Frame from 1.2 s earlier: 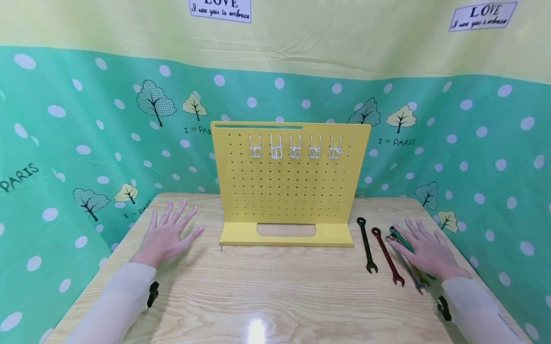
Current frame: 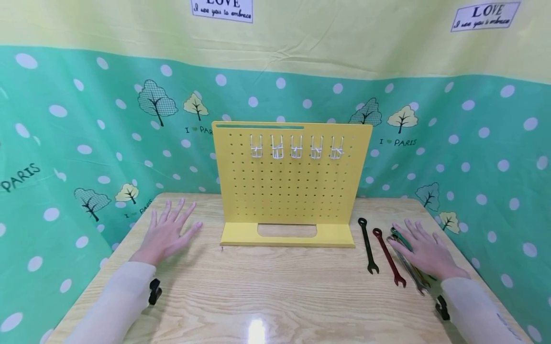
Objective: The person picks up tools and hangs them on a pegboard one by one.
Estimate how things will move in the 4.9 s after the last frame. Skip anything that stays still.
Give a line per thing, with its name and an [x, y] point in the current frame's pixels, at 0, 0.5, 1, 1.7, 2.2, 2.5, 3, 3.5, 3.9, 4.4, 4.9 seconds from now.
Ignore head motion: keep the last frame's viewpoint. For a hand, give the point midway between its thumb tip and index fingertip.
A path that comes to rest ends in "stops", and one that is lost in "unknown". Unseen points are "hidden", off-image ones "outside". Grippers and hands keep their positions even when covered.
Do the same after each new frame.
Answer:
left hand: [192, 215] [186, 200] [184, 175] [199, 129] [211, 118] stops
right hand: [393, 236] [395, 234] [392, 237] [386, 237] [380, 235] [374, 239] [369, 245] stops

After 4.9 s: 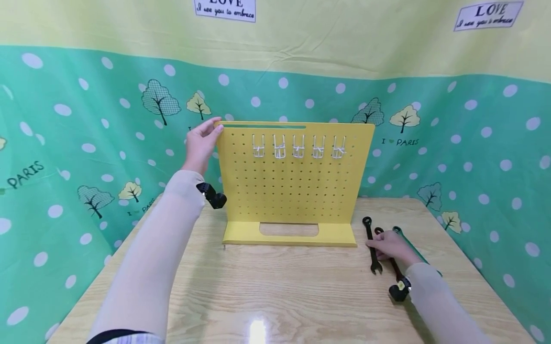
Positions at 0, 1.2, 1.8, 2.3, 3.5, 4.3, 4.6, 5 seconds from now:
black combination wrench: [372, 246] [371, 232] [352, 220] [325, 213] [274, 189] [267, 185] [263, 181] [258, 178]
right hand: [369, 248] [368, 234] [348, 222] [320, 215] [268, 191] [259, 187] [256, 185] [252, 182]

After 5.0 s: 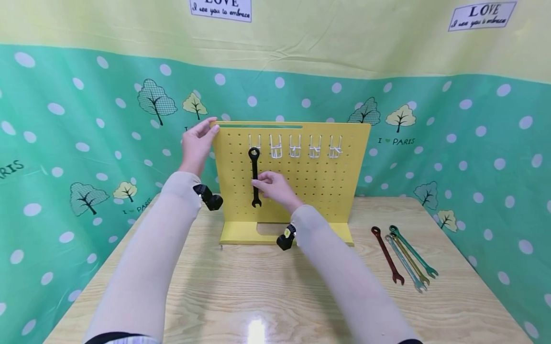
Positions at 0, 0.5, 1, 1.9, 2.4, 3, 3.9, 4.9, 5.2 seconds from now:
right hand: [249, 182] [255, 180] [263, 187] [310, 213] [347, 230] [381, 245] [387, 256] [378, 252] [378, 247]

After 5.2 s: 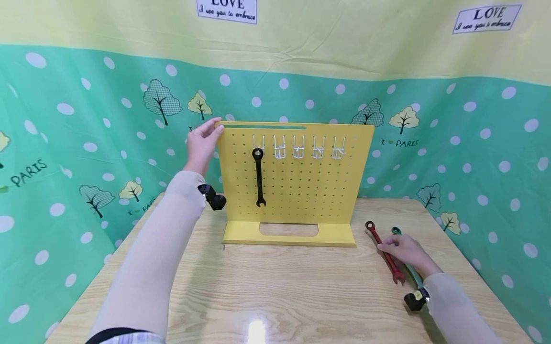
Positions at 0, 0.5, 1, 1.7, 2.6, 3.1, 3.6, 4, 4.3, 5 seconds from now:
red combination wrench: [384, 252] [377, 244] [359, 232] [327, 208] [294, 177] [291, 178] [284, 181] [282, 178] stops
right hand: [380, 248] [371, 240] [353, 229] [322, 206] [289, 174] [285, 174] [279, 179] [277, 177] [277, 177] [284, 182]

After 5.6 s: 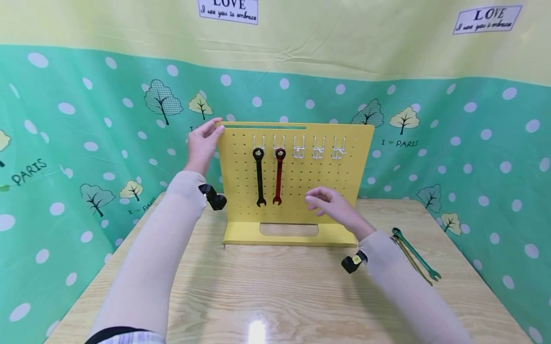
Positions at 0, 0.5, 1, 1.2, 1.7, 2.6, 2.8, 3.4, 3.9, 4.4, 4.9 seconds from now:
silver combination wrench: [407, 265] [407, 265] [407, 265] [407, 265] [407, 265] [407, 265] [406, 266] [407, 264] [409, 265] [407, 261] [397, 252]
right hand: [304, 198] [331, 212] [366, 228] [380, 237] [400, 249] [400, 259] [401, 261] [401, 261] [400, 258] [399, 255] [390, 243]

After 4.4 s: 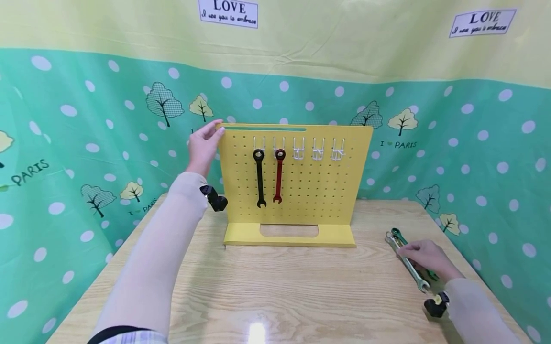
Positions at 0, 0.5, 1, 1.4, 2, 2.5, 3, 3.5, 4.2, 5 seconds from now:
silver combination wrench: [406, 261] [396, 251] [381, 234] [363, 222] [333, 201] [313, 187] [305, 180] [304, 184] [299, 178] [297, 175]
right hand: [399, 255] [390, 243] [375, 228] [357, 215] [327, 193] [307, 179] [299, 174] stops

